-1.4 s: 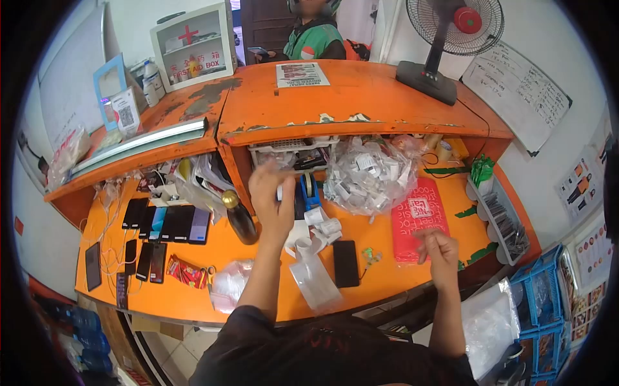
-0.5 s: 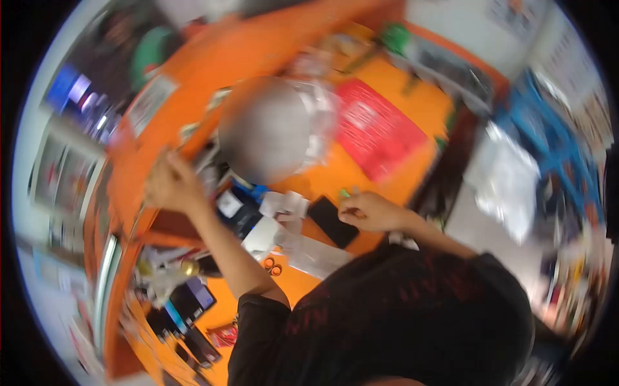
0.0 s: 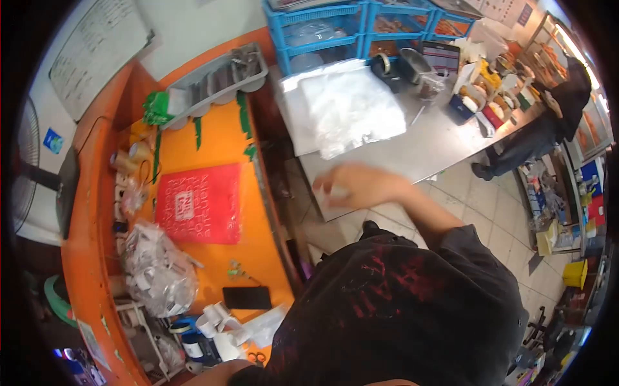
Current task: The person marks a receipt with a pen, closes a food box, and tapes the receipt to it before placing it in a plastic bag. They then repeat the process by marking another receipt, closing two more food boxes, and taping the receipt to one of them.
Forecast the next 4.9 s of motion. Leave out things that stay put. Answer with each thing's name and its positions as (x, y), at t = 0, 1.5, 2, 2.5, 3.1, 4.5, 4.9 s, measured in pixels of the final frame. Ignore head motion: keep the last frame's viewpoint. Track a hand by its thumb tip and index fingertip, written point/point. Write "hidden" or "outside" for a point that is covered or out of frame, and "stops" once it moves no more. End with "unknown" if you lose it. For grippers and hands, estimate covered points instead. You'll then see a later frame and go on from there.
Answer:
left hand: (123, 375)/(125, 376) (274, 175)/(263, 185) (446, 47)/(443, 36) (439, 52)/(440, 41) (437, 49)/(441, 39) (436, 49)/(441, 41) (438, 54)/(443, 40)
right hand: (328, 211)/(322, 196) (512, 90)/(514, 84) (473, 135)/(475, 136) stops

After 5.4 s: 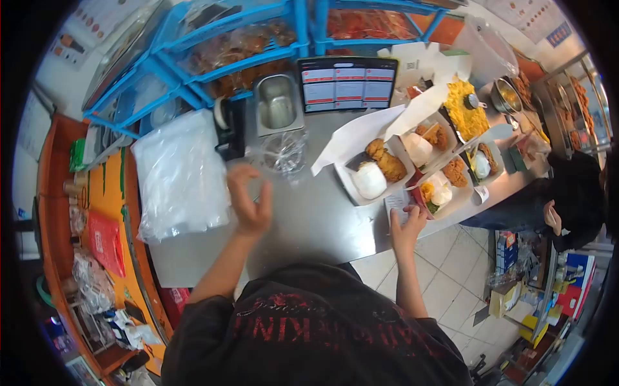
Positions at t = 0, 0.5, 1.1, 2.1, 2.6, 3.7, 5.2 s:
white printed receipt: (397, 207) (259, 236) (256, 216) stops
light blue pen: (257, 197) (257, 197) (300, 211) (291, 161) (276, 219) (322, 205) (261, 240)
orange Mang Katsu food box: (375, 171) (375, 171) (375, 171) (375, 171) (375, 171) (368, 173) (315, 197)
cup tied in clear plastic: (284, 152) (284, 152) (284, 152) (275, 158) (257, 161) stops
left hand: (265, 182)/(257, 175) (254, 254)/(250, 243) (257, 237)/(239, 200) (257, 239)/(236, 197) (257, 239)/(234, 196) (258, 237)/(237, 197) (257, 239)/(248, 210)
right hand: (407, 213)/(414, 210) (269, 250)/(266, 241) (294, 219)/(297, 210) (271, 163)/(295, 141) (282, 204)/(271, 208) (331, 214)/(344, 185) (259, 225)/(262, 228)

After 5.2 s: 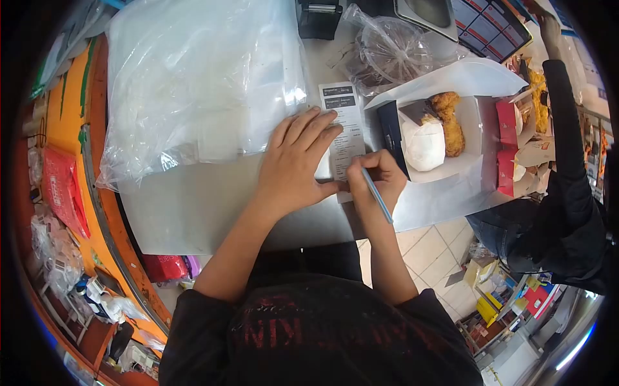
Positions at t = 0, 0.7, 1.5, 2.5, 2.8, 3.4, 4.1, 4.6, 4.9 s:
white printed receipt: (344, 141) (329, 121) stops
light blue pen: (376, 194) (346, 137) (305, 71) stops
orange Mang Katsu food box: (432, 137) (432, 137) (427, 161) (409, 156) (406, 153) (411, 151) (408, 179) (399, 178) (396, 168)
left hand: (339, 183)/(337, 131) (326, 123)/(358, 72) (467, 108)/(479, 106) (408, 175)/(373, 167) (414, 166)/(379, 153) (397, 201)/(408, 178) (409, 219)/(417, 208) (390, 234)/(402, 209) (382, 215)/(386, 203)
right hand: (353, 161)/(358, 167) (537, 144)/(553, 135) (507, 139)/(506, 139) (473, 183)/(469, 170) (467, 179)/(461, 169) (459, 200)/(468, 177) outside (320, 31)/(318, 39) (282, 67)/(290, 61)

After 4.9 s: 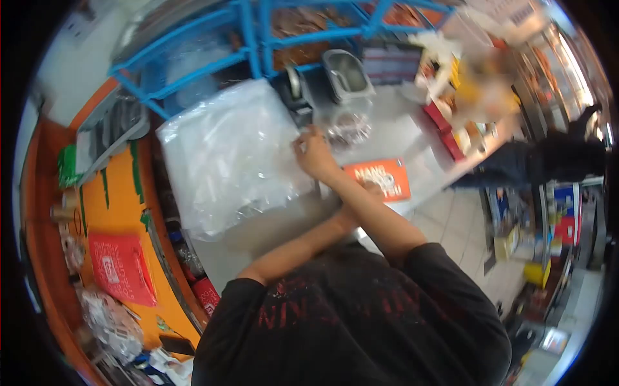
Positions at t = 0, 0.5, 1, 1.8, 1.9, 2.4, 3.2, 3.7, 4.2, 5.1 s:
white printed receipt: (327, 168) (327, 168) (325, 160) (296, 210) (290, 203) (285, 184) (287, 192) (377, 177) stops
left hand: (378, 209)/(377, 201) (383, 204)/(394, 195) (340, 171)/(336, 169) (299, 214)/(290, 201) (287, 205)/(275, 194) (282, 189)/(280, 175) (284, 192)/(281, 185) (338, 179)/(336, 180) (399, 196)/(409, 166) (383, 227)/(390, 213)
right hand: (297, 147)/(299, 143) (391, 205)/(419, 189) (391, 202)/(394, 202) (299, 105)/(298, 115) (301, 119)/(303, 125) (279, 161)/(276, 152) (295, 152)/(303, 130) (405, 173)/(405, 139) (407, 162)/(408, 146) (367, 141)/(361, 125)

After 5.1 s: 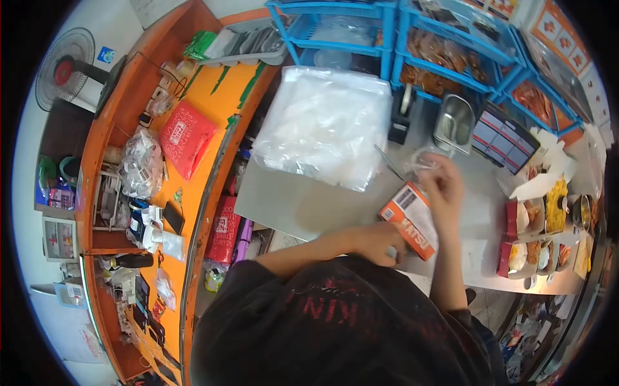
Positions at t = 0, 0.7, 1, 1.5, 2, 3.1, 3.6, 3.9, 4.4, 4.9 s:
clear plastic bag: (324, 125) (286, 96) (240, 70) (324, 107) (315, 162) (302, 158) (312, 147) (312, 187) (348, 154) (288, 199)
left hand: (387, 262)/(403, 258) (319, 137)/(309, 100) (284, 121)/(294, 61) (316, 135)/(308, 127) (299, 156)/(302, 157) (253, 131)/(261, 128) (282, 152)/(270, 140) (325, 188)/(314, 187) (234, 130)/(228, 136) (217, 159)/(230, 164)
right hand: (423, 175)/(427, 160) (315, 45)/(321, 58) (274, 2)/(283, 27) (387, 115)/(369, 120) (348, 150)/(345, 153) (334, 178)/(336, 172) (340, 158)/(337, 158) (309, 159)/(314, 177) (409, 172)/(420, 171) (364, 161)/(344, 189)

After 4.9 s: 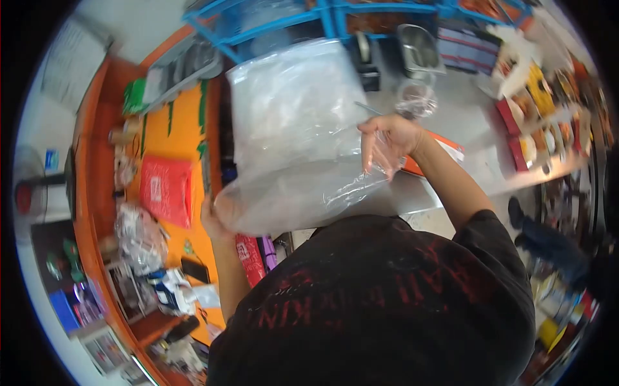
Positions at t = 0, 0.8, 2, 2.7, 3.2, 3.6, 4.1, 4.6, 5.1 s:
white printed receipt: (449, 150) (449, 150) (449, 150) (449, 150) (449, 150) (449, 150) (449, 150) (380, 124) (307, 176)
orange Mang Katsu food box: (435, 155) (435, 155) (435, 155) (435, 155) (435, 155) (435, 155) (426, 150) (390, 135) (325, 178)
clear plastic bag: (305, 193) (310, 184) (296, 160) (292, 178) (305, 178) (297, 166) (312, 175) stops
black wrapped straw: hidden hidden hidden hidden hidden hidden (291, 117) (245, 146) (234, 159)
left hand: (208, 193)/(224, 190) (279, 180)/(279, 179) (278, 158)/(285, 152) (282, 200)/(280, 194) (189, 77)/(192, 78) (185, 67)/(184, 69) (254, 138)/(257, 141) (272, 173)/(256, 166) (265, 176)/(255, 181)
right hand: (361, 120)/(354, 156) (316, 178)/(315, 169) (254, 49)/(256, 29) (300, 178)/(289, 172) (316, 184)/(308, 166) (300, 188)/(306, 176) (377, 167)/(380, 145) (384, 174)/(383, 104) (320, 201)/(294, 160)

